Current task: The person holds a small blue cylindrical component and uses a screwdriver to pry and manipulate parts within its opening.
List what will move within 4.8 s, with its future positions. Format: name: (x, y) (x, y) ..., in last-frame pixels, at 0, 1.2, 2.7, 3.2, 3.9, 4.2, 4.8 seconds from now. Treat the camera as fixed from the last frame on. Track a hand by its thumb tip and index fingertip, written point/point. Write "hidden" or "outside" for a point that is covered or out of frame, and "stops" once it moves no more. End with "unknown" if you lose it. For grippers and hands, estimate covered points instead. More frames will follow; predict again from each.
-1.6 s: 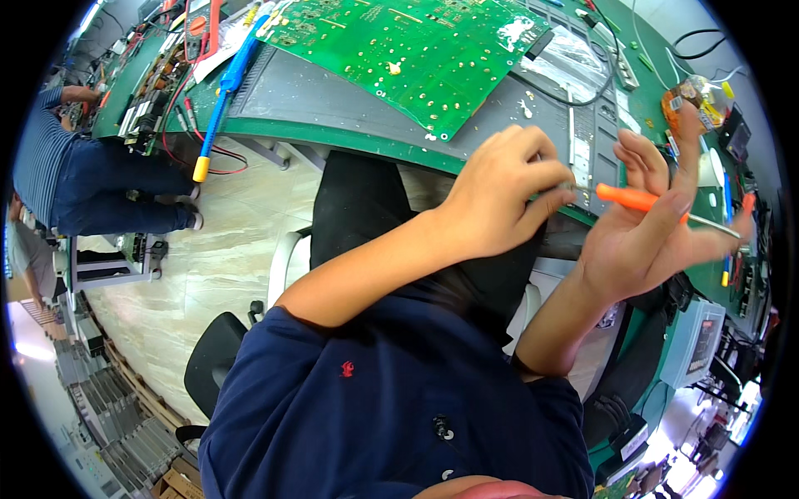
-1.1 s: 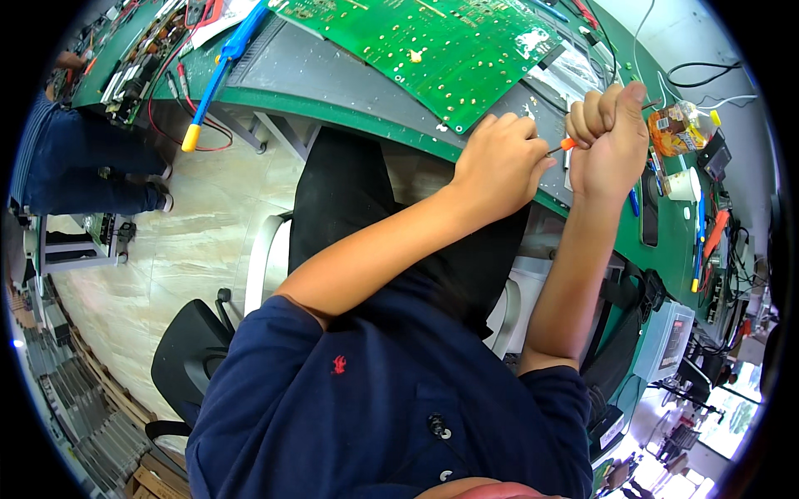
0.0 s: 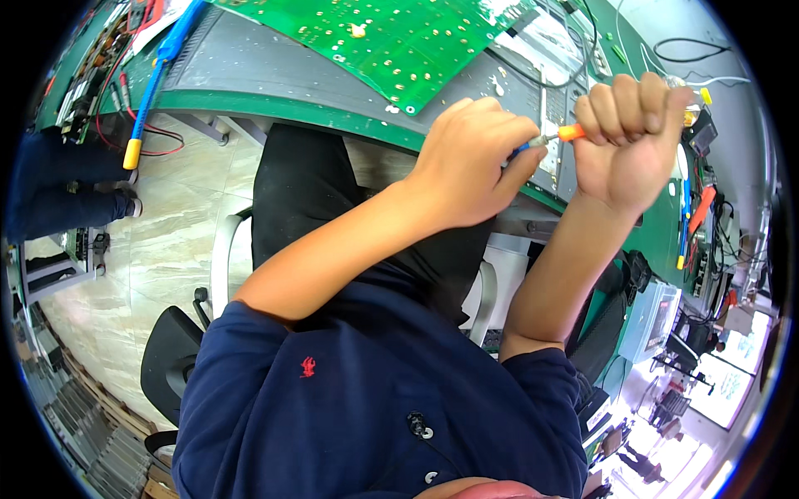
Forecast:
small blue cylindrical nozzle with white tip: (528, 145) (480, 197) (472, 179) (444, 166) (431, 168) (434, 169) (437, 172)
orange-handled double-ended screwdriver tool: (599, 127) (615, 179) (595, 181) (527, 171) (619, 192) (616, 214) (544, 253)
left hand: (535, 158)/(525, 148) (468, 182)/(472, 179) (443, 152)/(465, 166) (423, 186)/(442, 134) (416, 189)/(437, 141) (422, 188)/(440, 142) (435, 201)/(435, 147)
right hand: (688, 96)/(651, 127) (656, 168)/(653, 188) (643, 194)/(626, 128) (524, 172)/(524, 130) (617, 197)/(647, 131) (607, 250)/(589, 180) (492, 233)/(524, 204)

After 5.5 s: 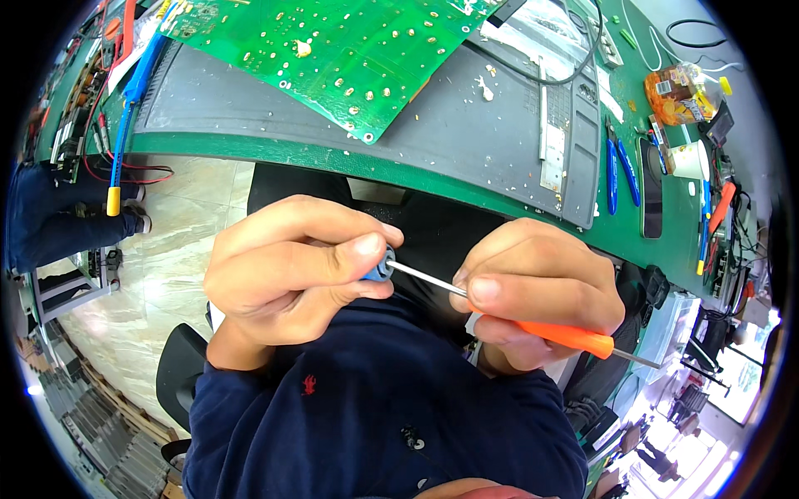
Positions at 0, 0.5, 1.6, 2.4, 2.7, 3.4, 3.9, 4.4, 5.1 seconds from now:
small blue cylindrical nozzle with white tip: (378, 264) (366, 285) (366, 227) (362, 214) (368, 231) (348, 231) (356, 265) (364, 197) (360, 191)
orange-handled double-ended screwdriver tool: (549, 331) (533, 350) (537, 313) (556, 332) (548, 343) (516, 323) (529, 324) (530, 283) (518, 276)
left hand: (385, 273)/(386, 241) (377, 302)/(374, 267) (384, 256)/(372, 196) (303, 214)/(380, 171) (316, 241)/(384, 186) (355, 265)/(346, 200) (363, 281)/(364, 222) (378, 213)/(386, 145) (373, 197)/(378, 161)
right hand: (465, 328)/(479, 287) (441, 344)/(452, 305) (509, 342)/(471, 247) (576, 381)/(515, 257) (552, 383)/(511, 277) (471, 314)/(453, 267) (456, 315)/(456, 285) (459, 291)/(484, 224) (541, 257)/(474, 218)

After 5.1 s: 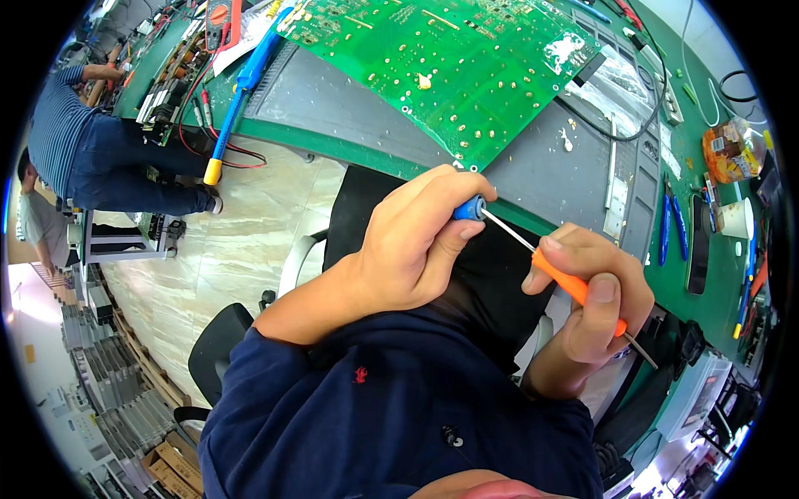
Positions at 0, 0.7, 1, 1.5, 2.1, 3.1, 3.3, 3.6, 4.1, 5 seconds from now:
small blue cylindrical nozzle with white tip: (468, 210) (487, 244) (490, 249) (489, 215) (495, 275) (505, 267) (501, 250) (493, 223) (500, 234) (481, 227)
orange-handled double-ended screwdriver tool: (579, 291) (598, 308) (598, 305) (603, 297) (605, 325) (609, 322) (609, 320) (631, 305) (633, 330) (577, 325)
left hand: (477, 217)/(487, 189) (485, 247)/(503, 219) (487, 261)/(504, 229) (498, 230)/(515, 195) (495, 287)/(517, 243) (502, 279)/(530, 230) (497, 286)/(525, 244) (507, 259)/(525, 218) (495, 268)/(538, 217) (497, 250)/(503, 207)
right hand: (598, 277)/(553, 243) (615, 298)/(568, 266) (615, 299)/(571, 267) (642, 293)/(580, 254) (635, 323)/(576, 290) (644, 323)/(581, 288) (639, 317)/(581, 290) (680, 320)/(617, 271) (672, 357)/(625, 294) (587, 328)/(559, 277)

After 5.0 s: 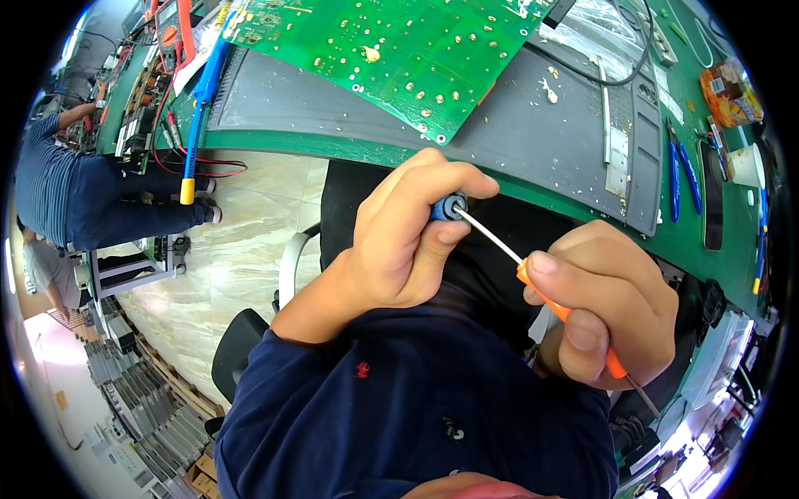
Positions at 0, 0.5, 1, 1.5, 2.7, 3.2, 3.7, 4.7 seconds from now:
small blue cylindrical nozzle with white tip: (448, 208) (455, 222) (428, 226) (449, 203) hidden hidden hidden hidden
orange-handled double-ended screwdriver tool: (572, 322) (597, 299) (580, 303) (591, 284) (642, 265) (646, 263) (646, 269) (632, 262)
left hand: (469, 233)/(474, 180) (475, 232)/(477, 194) (463, 232)/(461, 190) (489, 217)/(482, 172) (579, 165)/(566, 178) (579, 175)/(565, 185) (576, 196)/(564, 199) (567, 167)/(553, 184)
right hand: (583, 328)/(547, 260) (608, 291)/(550, 251) (609, 308)/(542, 256) (649, 359)/(581, 225) (713, 296)/(634, 295) (721, 250)/(649, 301) (713, 252)/(657, 311) (711, 259)/(630, 309)

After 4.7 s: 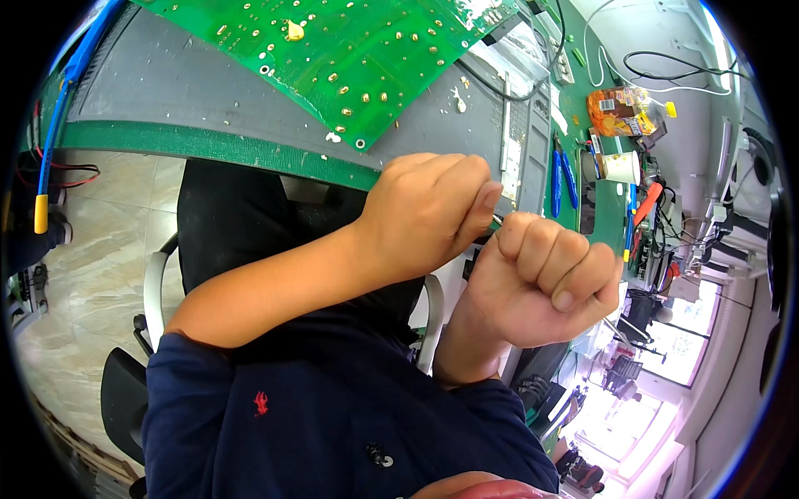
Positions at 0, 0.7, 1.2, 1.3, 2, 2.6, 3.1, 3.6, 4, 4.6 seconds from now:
orange-handled double-ended screwdriver tool: (553, 266) (555, 265) (546, 283) (550, 282) (553, 265) (543, 280) (560, 266) (566, 314) (550, 296) (553, 294)
left hand: (492, 182)/(468, 195) (489, 205)/(470, 209) (495, 189)/(471, 195) (492, 188)/(468, 197) (490, 214)/(471, 212) (495, 192)/(469, 198) (495, 191)/(470, 202) (401, 185)/(456, 212) (336, 202)/(456, 221) (309, 152)/(440, 219)
right hand: (621, 259)/(560, 305) (622, 253)/(569, 302) (629, 283)/(543, 319) (627, 279)/(546, 322) (614, 243)/(572, 293) (619, 288)/(543, 328) (628, 263)/(575, 307) (607, 352)/(580, 378) (574, 346)/(565, 364) (593, 339)/(572, 354)

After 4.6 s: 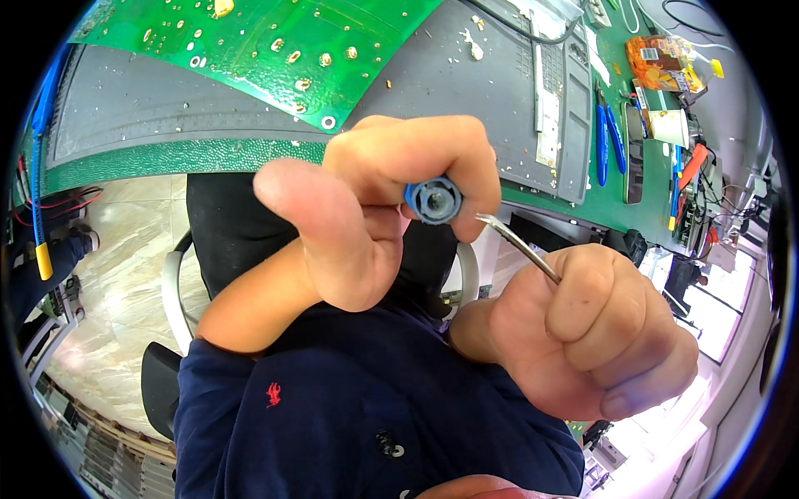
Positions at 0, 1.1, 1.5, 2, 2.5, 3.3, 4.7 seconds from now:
small blue cylindrical nozzle with white tip: (433, 200) (509, 150) (509, 171) (505, 167) (506, 174) hidden (538, 279)
orange-handled double-ended screwdriver tool: (598, 324) (669, 159) (687, 234) (678, 233) (683, 238) (610, 271) (628, 225)
left hand: (184, 200)/(446, 217) (507, 179)/(527, 122) (501, 190)/(521, 148) (501, 187)/(522, 150) (502, 189)/(524, 164) (491, 260)/(476, 244) (507, 309)/(523, 254)
right hand: (634, 405)/(608, 402) (659, 160)/(705, 141) (679, 233)/(717, 230) (670, 234)/(711, 239) (669, 227)/(713, 237) (696, 307)/(645, 302) (679, 222)/(660, 237)

